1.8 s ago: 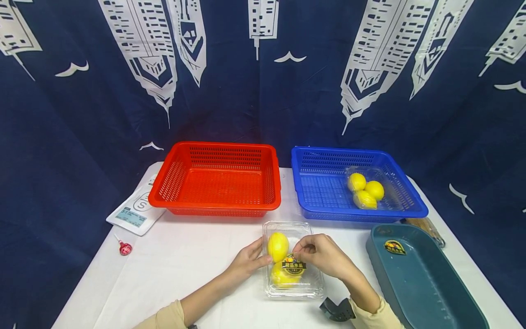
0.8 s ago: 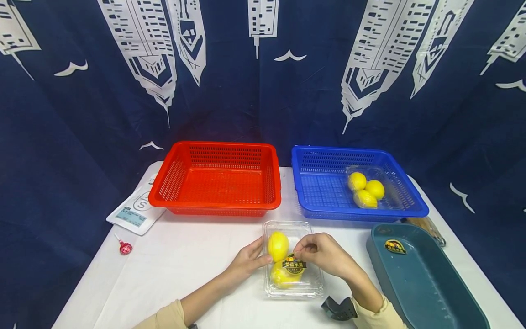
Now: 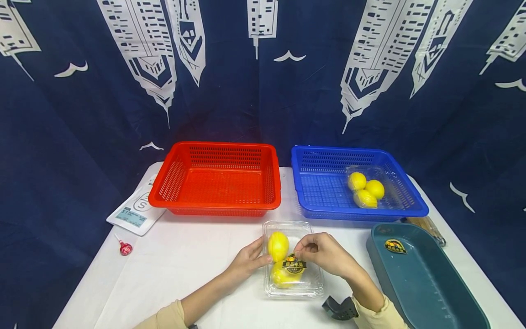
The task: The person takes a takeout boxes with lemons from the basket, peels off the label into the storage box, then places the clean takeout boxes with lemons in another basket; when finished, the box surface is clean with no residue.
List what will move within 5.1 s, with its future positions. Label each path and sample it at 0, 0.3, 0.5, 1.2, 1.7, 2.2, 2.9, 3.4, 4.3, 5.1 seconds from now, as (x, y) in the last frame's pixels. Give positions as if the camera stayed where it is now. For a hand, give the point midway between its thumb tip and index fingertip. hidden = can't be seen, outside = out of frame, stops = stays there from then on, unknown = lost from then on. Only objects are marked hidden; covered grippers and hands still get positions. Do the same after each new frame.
black and yellow sticker label: (294, 265) (294, 265) (294, 265) (295, 265) (295, 264) (296, 264) (295, 262) (298, 266) (384, 261) (397, 266)
right hand: (302, 256) (302, 256) (302, 256) (303, 256) (304, 256) (304, 256) (303, 253) (307, 256) (393, 253) (402, 261)

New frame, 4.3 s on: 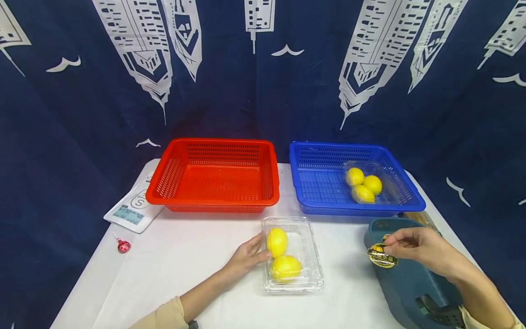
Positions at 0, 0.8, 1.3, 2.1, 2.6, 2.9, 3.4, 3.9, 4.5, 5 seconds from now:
black and yellow sticker label: (382, 256) (394, 261) (390, 260) stops
right hand: (390, 248) (400, 256) (394, 254) (392, 256) (391, 258) (395, 256) (396, 256) (397, 253) (383, 244) (367, 244)

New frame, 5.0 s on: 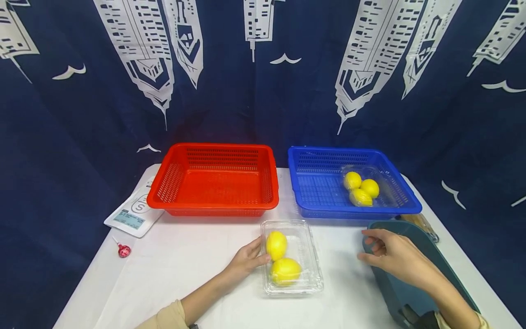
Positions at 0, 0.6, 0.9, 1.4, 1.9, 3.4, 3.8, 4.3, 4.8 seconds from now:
left hand: (272, 245) (272, 245) (271, 245) (271, 244) (271, 244) (270, 242) (268, 237) (281, 222) (306, 209)
right hand: (365, 245) (338, 251) (325, 249) (317, 242) (311, 244) (312, 249) stops

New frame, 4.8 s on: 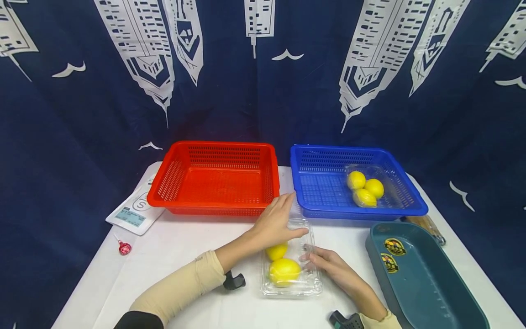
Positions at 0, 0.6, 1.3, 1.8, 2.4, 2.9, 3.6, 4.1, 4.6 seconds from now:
clear plastic takeout box with two lemons: (290, 258) (291, 259) (291, 260) (291, 260) (294, 262) (307, 277) (333, 274) (343, 255) (350, 223)
left hand: (307, 210) (314, 195) (313, 191) stops
right hand: (313, 252) (314, 251) (312, 254) (313, 254) (318, 253) (332, 268) (360, 268) (368, 246) (376, 214)

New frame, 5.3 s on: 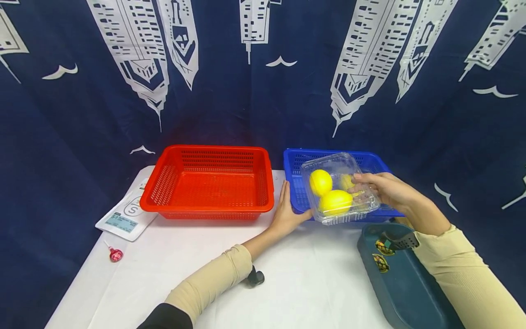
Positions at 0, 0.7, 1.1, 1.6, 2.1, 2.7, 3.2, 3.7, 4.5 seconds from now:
clear plastic takeout box with two lemons: (338, 188) (327, 170) (319, 174) (317, 181) (317, 186) (318, 186) (320, 188) (318, 189) (313, 190)
right hand: (359, 179) (345, 159) (337, 165) (332, 172) (334, 177) (336, 181) stops

